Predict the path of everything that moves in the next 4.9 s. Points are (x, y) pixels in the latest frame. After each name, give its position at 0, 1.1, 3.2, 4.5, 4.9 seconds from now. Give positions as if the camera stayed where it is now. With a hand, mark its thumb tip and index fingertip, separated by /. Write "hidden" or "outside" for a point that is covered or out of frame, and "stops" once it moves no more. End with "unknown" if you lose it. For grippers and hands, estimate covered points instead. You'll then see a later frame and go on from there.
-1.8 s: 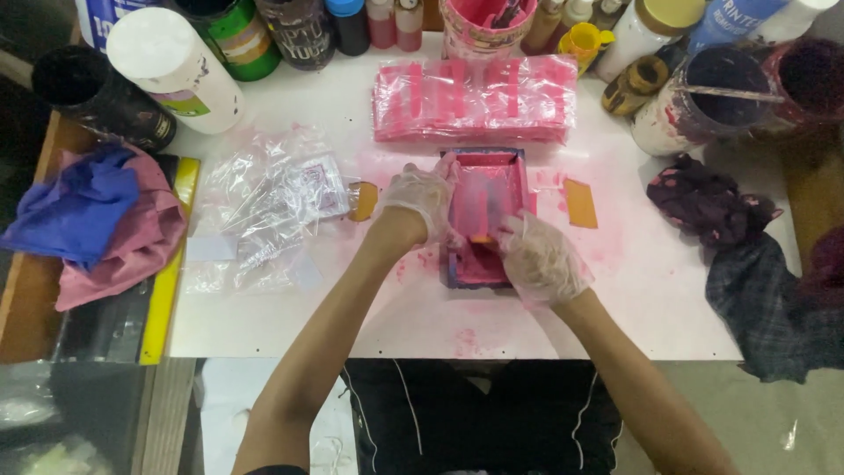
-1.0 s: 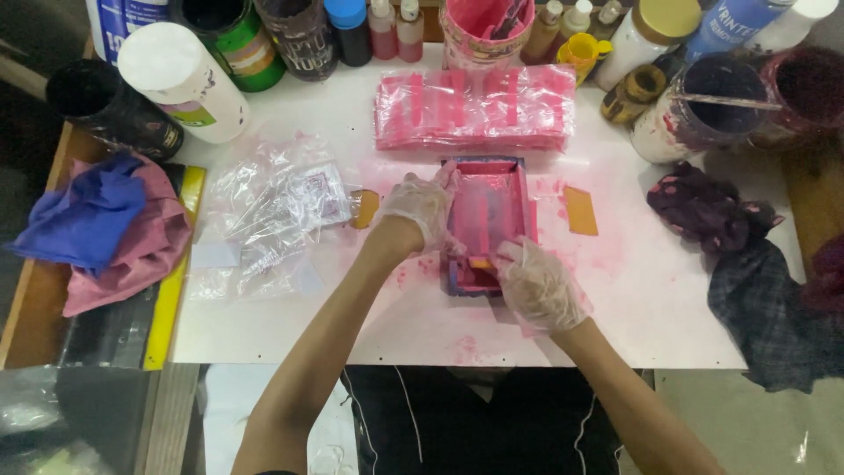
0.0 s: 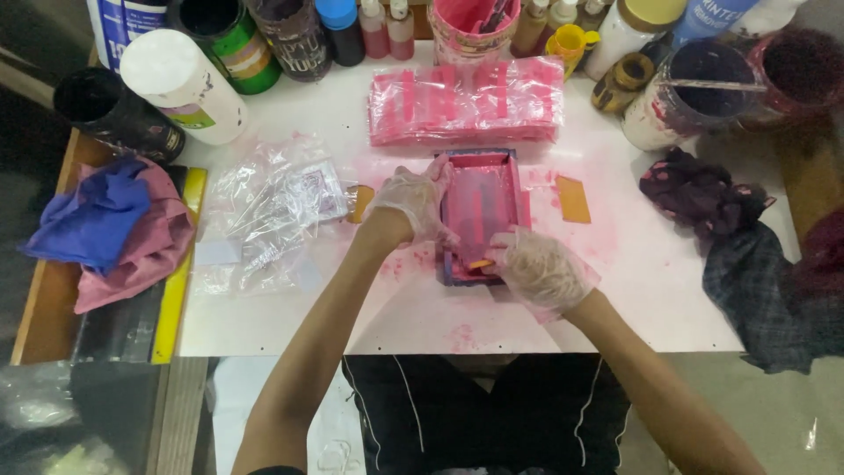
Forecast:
small screen-printing frame with pink ink: (481, 216) (485, 218) (526, 208) (430, 219) (432, 220)
small orange squeegee: (481, 265) (488, 158) (436, 155) stops
left hand: (455, 252)/(448, 171) (457, 249)/(447, 167) (370, 199)/(365, 177) (406, 219)/(388, 199) (411, 219)/(393, 203)
right hand: (496, 265)/(488, 254) (512, 151)/(517, 146) (566, 219)/(571, 219) (460, 232)/(476, 236) (466, 228)/(477, 236)

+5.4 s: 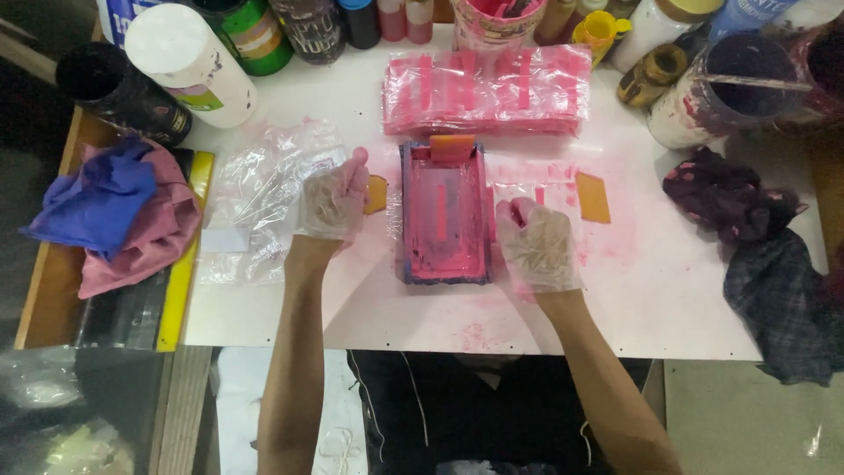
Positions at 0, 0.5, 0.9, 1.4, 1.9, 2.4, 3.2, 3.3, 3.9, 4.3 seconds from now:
small orange squeegee: (452, 148) (452, 148) (448, 150) (444, 153) (447, 213) (451, 263) (437, 253) (441, 266) (444, 183) (449, 262)
left hand: (364, 171)/(370, 170) (431, 250)/(418, 163) (432, 254)/(410, 164) (425, 253)/(412, 164) (422, 259)/(413, 171) (419, 251)/(414, 171) stops
right hand: (497, 211)/(501, 217) (492, 119)/(484, 114) (462, 153)/(465, 140) (456, 158)/(462, 148) (463, 210)/(454, 214) (469, 268)/(465, 253) (448, 249)/(446, 235) (455, 264)/(449, 256) (455, 186)/(457, 189) (472, 259)/(469, 251)

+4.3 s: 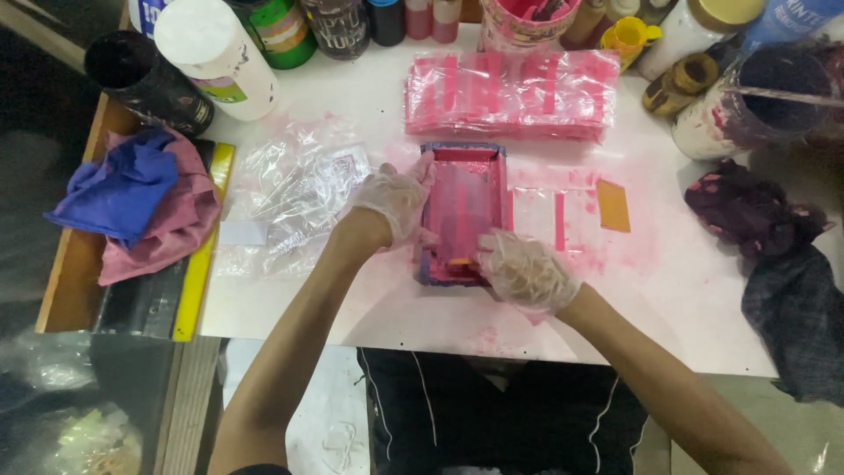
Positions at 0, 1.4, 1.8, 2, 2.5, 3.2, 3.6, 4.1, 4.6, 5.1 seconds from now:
small screen-printing frame with pink ink: (463, 214) (464, 215) (464, 215) (463, 215) (463, 215) (465, 217) (468, 216) (464, 215) (466, 213) (381, 176)
small orange squeegee: (463, 263) (456, 171) (453, 235) (456, 247) (463, 181) (474, 163) (475, 148) stops
left hand: (435, 249)/(437, 167) (434, 250)/(436, 167) (432, 247)/(438, 166) (435, 252)/(434, 168) (434, 252)/(434, 166) (434, 250)/(437, 168) (435, 250)/(435, 171) (432, 173)/(426, 181) (445, 192)/(427, 201) (343, 158)/(343, 150)
right hand: (487, 261)/(483, 252) (464, 177)/(466, 173) (470, 206)/(475, 211) (473, 226)/(465, 221) (473, 183)/(474, 195) (491, 165)/(481, 158) (507, 136)/(509, 122) (579, 169)/(554, 134) (573, 176)/(552, 144) (595, 178)/(562, 130)

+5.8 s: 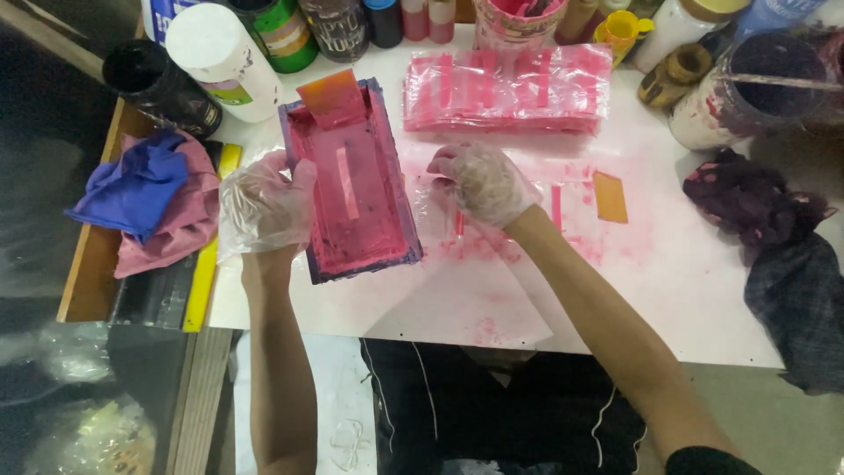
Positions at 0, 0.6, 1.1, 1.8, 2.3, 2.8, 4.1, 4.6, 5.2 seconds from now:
small screen-printing frame with pink ink: (350, 182) (353, 190) (355, 196) (374, 179) (370, 150) (387, 160) (460, 145) (474, 165) (452, 204)
small orange squeegee: (331, 99) (331, 99) (331, 99) (331, 99) (331, 99) (331, 99) (522, 83) (518, 107) (470, 156)
clear plastic sleeve with pink stripes: (496, 222) (497, 220) (489, 216) (497, 207) (507, 208) (528, 201) (549, 195) stops
left hand: (310, 160)/(312, 164) (317, 169)/(317, 171) (321, 172)/(321, 173) (335, 152)/(334, 157) (325, 126)/(329, 132) (348, 135)/(345, 142) (415, 126)/(424, 114) (440, 138)/(422, 155) (432, 175)/(413, 180)
right hand: (442, 183)/(434, 162) (418, 181)/(417, 177) (411, 173)/(413, 164) (579, 190)/(575, 179) (592, 192)/(591, 176) (616, 178)/(629, 161) (498, 76)/(495, 81) (505, 114)/(507, 101) (463, 151)/(475, 140)

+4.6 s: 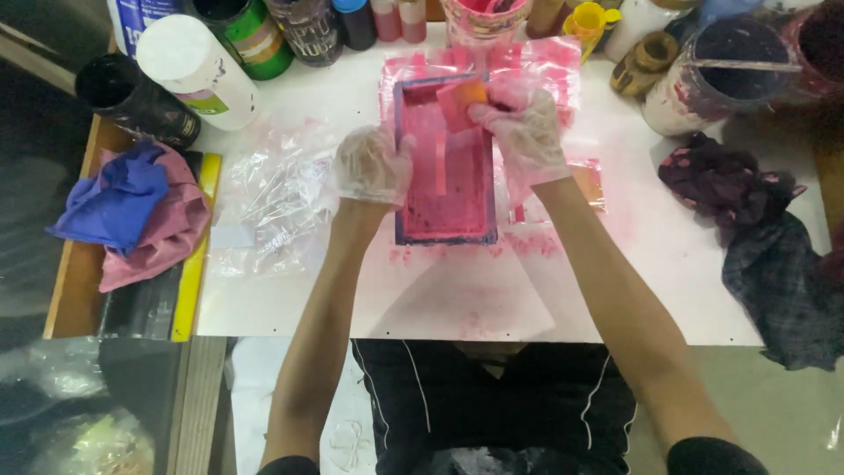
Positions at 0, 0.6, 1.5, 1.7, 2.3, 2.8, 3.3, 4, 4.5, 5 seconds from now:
small screen-printing frame with pink ink: (444, 161) (429, 201) (431, 202) (432, 203) stops
small orange squeegee: (463, 103) (436, 153) (431, 152) (430, 155) (419, 161) (420, 208) (430, 191) (409, 170) (422, 213) (413, 163)
left hand: (409, 136)/(394, 154) (407, 174)/(390, 180) (414, 177)/(387, 180) (416, 177)/(388, 180) (418, 182)/(392, 184) (416, 185)/(392, 185) (415, 188)/(391, 188) stops
right hand: (470, 110)/(470, 97) (436, 148)/(448, 136) (437, 149)/(450, 135) (440, 153)/(449, 141) (432, 165)/(433, 159) (445, 206)/(439, 204) (444, 204)/(448, 195) (437, 171)/(438, 178) (442, 221)/(439, 219) (426, 174)/(431, 175)

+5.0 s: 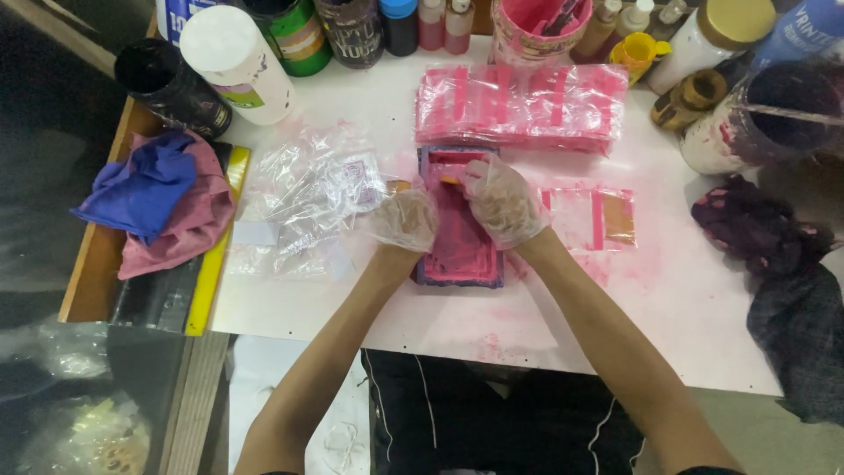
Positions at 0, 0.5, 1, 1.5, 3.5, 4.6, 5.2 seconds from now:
small orange squeegee: (452, 179) (456, 265) (456, 177) (466, 234) (458, 252) (471, 257) (465, 151)
left hand: (436, 200)/(416, 194) (436, 203)/(417, 195) (437, 201)/(419, 193) (433, 206)/(417, 197) (426, 213)/(429, 206) (438, 207)/(426, 194) (441, 205)/(426, 184)
right hand: (457, 187)/(461, 188) (469, 265)/(469, 262) (466, 175)/(471, 183) (471, 238)/(461, 233) (484, 258)/(464, 244) (491, 270)/(476, 248) (472, 147)/(484, 133)

